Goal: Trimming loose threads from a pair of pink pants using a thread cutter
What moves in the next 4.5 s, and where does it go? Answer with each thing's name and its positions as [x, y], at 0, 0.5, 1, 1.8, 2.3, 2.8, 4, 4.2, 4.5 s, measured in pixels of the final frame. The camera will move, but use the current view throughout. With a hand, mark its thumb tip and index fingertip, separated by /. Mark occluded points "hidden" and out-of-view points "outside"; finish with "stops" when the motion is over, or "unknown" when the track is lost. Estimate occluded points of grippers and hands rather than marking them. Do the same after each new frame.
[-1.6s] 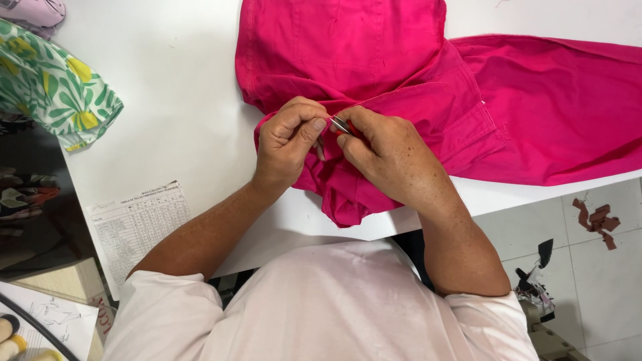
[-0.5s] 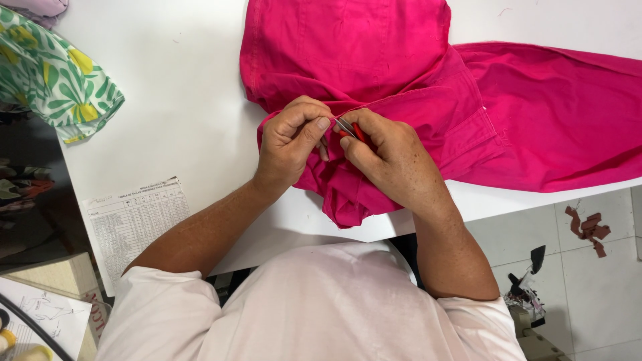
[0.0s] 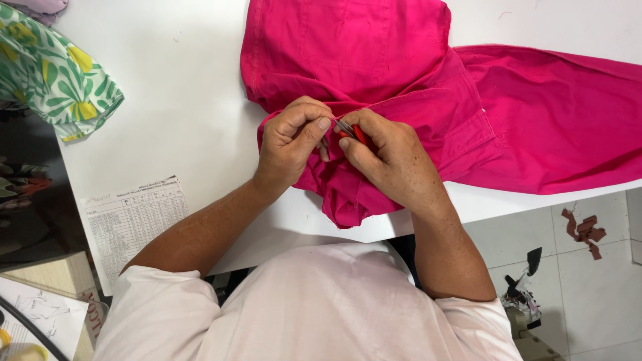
red thread cutter: [355, 133] [358, 129] [363, 124] [365, 111] [358, 125] stops
right hand: [342, 142]/[337, 134] [344, 139]/[346, 125] [348, 132]/[349, 117] [350, 117]/[349, 111] [349, 135]/[346, 125] stops

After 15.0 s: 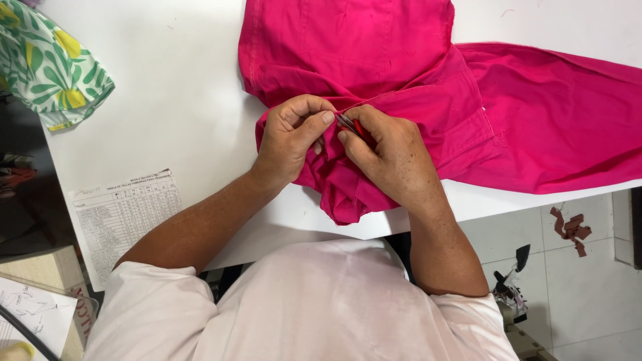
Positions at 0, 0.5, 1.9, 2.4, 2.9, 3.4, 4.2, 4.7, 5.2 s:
pink pants: [424, 100] [424, 100] [425, 97] [426, 95] [425, 92] [397, 111] [432, 88] [459, 95] [465, 95]
red thread cutter: [354, 127] [355, 127] [360, 122] [372, 119] [367, 120] [423, 84] [364, 110] [382, 92] [390, 95]
left hand: [331, 116]/[334, 111] [331, 116]/[334, 111] [339, 119]/[340, 113] [337, 117]/[340, 106] [341, 119]/[343, 106] [330, 103]/[331, 100] [331, 107]/[338, 92] [332, 110]/[342, 95] [338, 105]/[348, 94]
right hand: [343, 132]/[341, 126] [344, 133]/[341, 127] [345, 128]/[346, 115] [353, 121]/[360, 112] [342, 107]/[339, 107] [386, 72]/[386, 77] [349, 100]/[343, 93] [378, 82]/[371, 82] [368, 93]/[372, 95]

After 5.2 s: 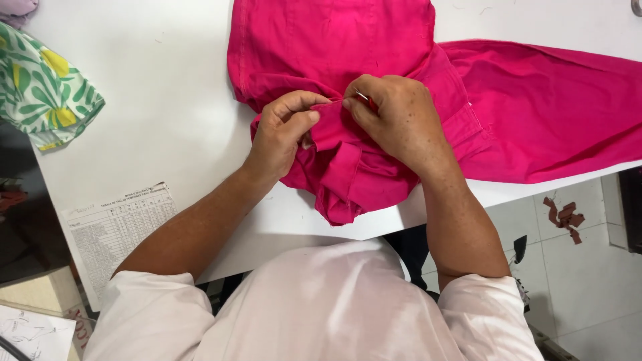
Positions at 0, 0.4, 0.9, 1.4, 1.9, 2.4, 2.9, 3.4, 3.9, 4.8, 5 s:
pink pants: [436, 96] [435, 92] [404, 98] [408, 98] [409, 99] [411, 97] [411, 97] [410, 98] [411, 99] [432, 90] [429, 95]
red thread cutter: [368, 101] [374, 102] [350, 125] [348, 126] [348, 127] [350, 125] [349, 125] [351, 126] [355, 125] [380, 103] [371, 103]
left hand: [320, 114]/[329, 103] [326, 113]/[329, 105] [325, 116]/[332, 110] [327, 117]/[334, 111] [333, 118]/[335, 111] [334, 118]/[336, 109] stops
right hand: [347, 101]/[351, 102] [354, 99]/[356, 93] [338, 136]/[340, 121] [338, 136]/[336, 124] [341, 139]/[339, 123] [342, 137]/[339, 122] [341, 137]/[339, 123] [341, 136]/[340, 124] [341, 136]/[343, 120] [361, 114]/[364, 84] [358, 117]/[357, 87]

